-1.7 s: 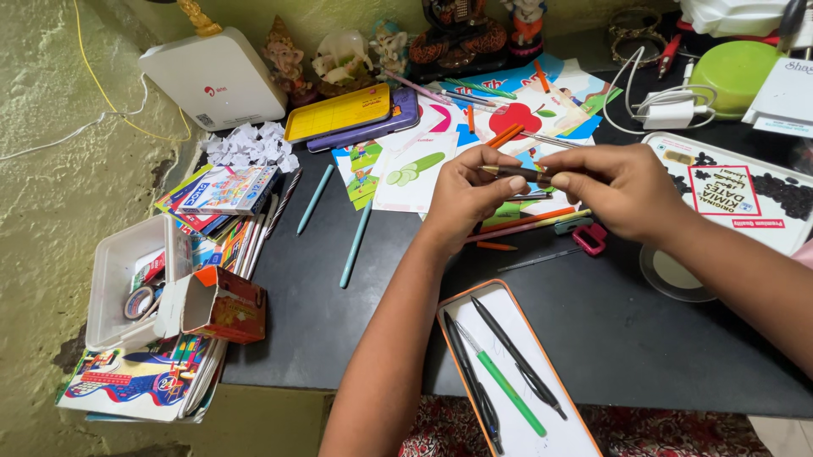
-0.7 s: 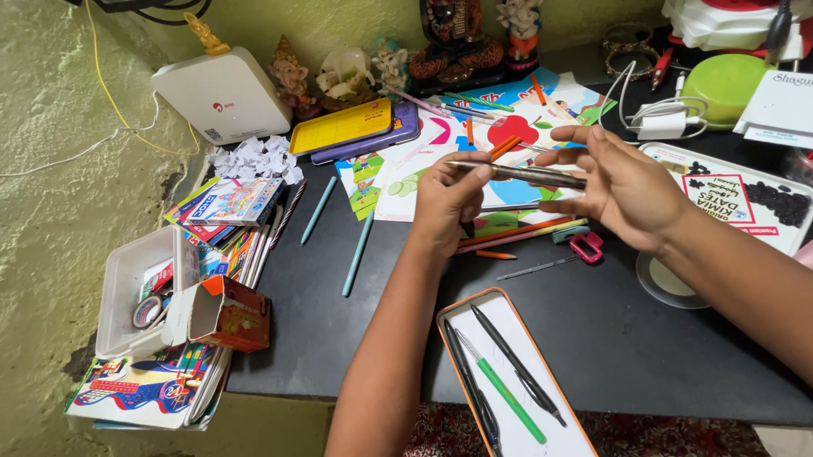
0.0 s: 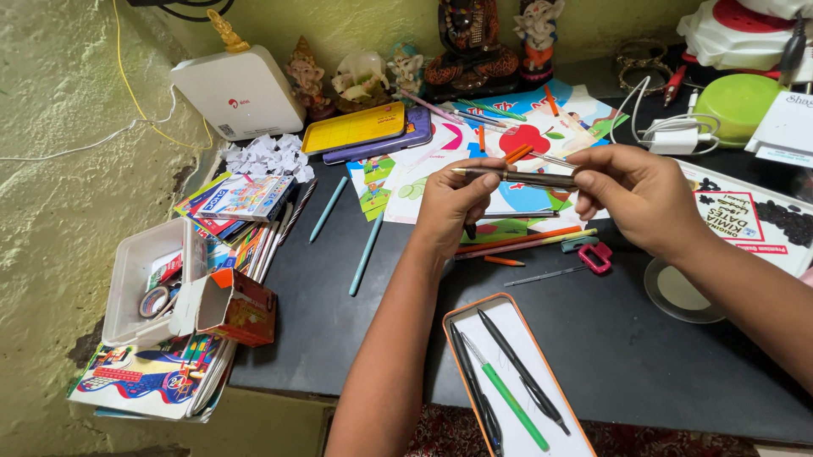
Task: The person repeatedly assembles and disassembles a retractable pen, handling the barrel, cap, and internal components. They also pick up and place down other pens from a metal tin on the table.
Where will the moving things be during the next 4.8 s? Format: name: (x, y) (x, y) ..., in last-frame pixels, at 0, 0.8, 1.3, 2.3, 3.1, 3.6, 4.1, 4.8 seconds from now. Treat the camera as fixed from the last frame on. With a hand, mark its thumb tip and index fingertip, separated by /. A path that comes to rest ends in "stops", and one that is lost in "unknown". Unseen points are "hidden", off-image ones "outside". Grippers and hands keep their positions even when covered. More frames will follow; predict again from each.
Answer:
brown and gold retractable pen: (521, 178) (524, 188) (523, 185) (527, 191) (521, 187) (512, 180) (518, 181) (520, 203)
left hand: (497, 177)/(503, 162) (506, 183)/(513, 172) (502, 178)/(508, 167) (506, 181)/(514, 169) (490, 164)/(489, 168) (491, 175)/(499, 159) (487, 167)/(497, 154) (477, 170)/(493, 146)
right hand: (584, 176)/(570, 164) (563, 205)/(549, 196) (562, 201)/(556, 168) (553, 215)/(552, 186) (556, 205)/(540, 180) (549, 206)/(537, 180) (555, 201)/(537, 189) (548, 208)/(517, 190)

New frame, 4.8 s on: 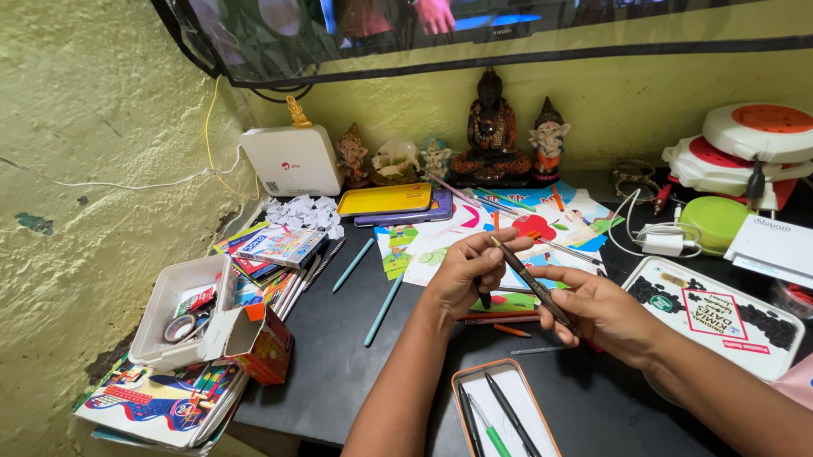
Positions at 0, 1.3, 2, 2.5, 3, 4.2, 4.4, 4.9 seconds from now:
brown and gold retractable pen: (532, 283) (533, 288) (529, 278) (521, 266) (471, 244) (540, 289) (542, 289) (546, 282)
short black pen: (484, 294) (479, 300) (481, 295) (478, 291) (453, 278) (495, 322) stops
left hand: (499, 249)/(512, 232) (503, 246)/(512, 252) (496, 245)/(507, 239) (484, 238)/(496, 231) (434, 224)/(443, 220) (524, 253)/(528, 278) (525, 254)/(528, 278) (516, 256)/(516, 273)
right hand: (557, 290)/(529, 273) (554, 295)/(532, 270) (555, 287)/(541, 268) (570, 284)/(555, 263) (582, 277)/(576, 262) (559, 319)/(564, 295) (564, 313)/(568, 294) (581, 292)/(582, 282)

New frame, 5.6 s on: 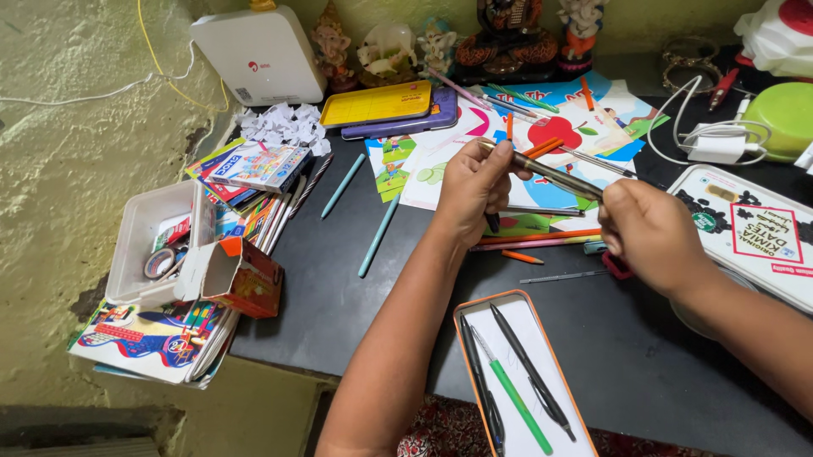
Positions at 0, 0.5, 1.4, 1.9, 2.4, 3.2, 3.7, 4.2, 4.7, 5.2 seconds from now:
brown and gold retractable pen: (549, 174) (563, 166) (551, 176) (553, 181) (542, 219) (534, 363) (532, 389) stops
short black pen: (492, 217) (494, 212) (498, 210) (504, 214) (494, 222) (426, 332) (463, 355) (504, 298) hidden hidden
left hand: (506, 141)/(507, 158) (516, 152)/(517, 145) (516, 150)/(529, 135) (529, 156)/(546, 136) (519, 156)/(536, 135) (413, 290)/(407, 255) (453, 334)/(437, 277) (520, 281)/(459, 188) (402, 181)/(390, 142) (479, 182)/(475, 190)
right hand: (609, 189)/(606, 215) (627, 171)/(634, 207) (599, 208)/(594, 211) (587, 211)/(574, 205) (565, 227)/(533, 236) (528, 386)/(507, 339) outside outside (648, 234)/(640, 222) (628, 195)/(636, 190)

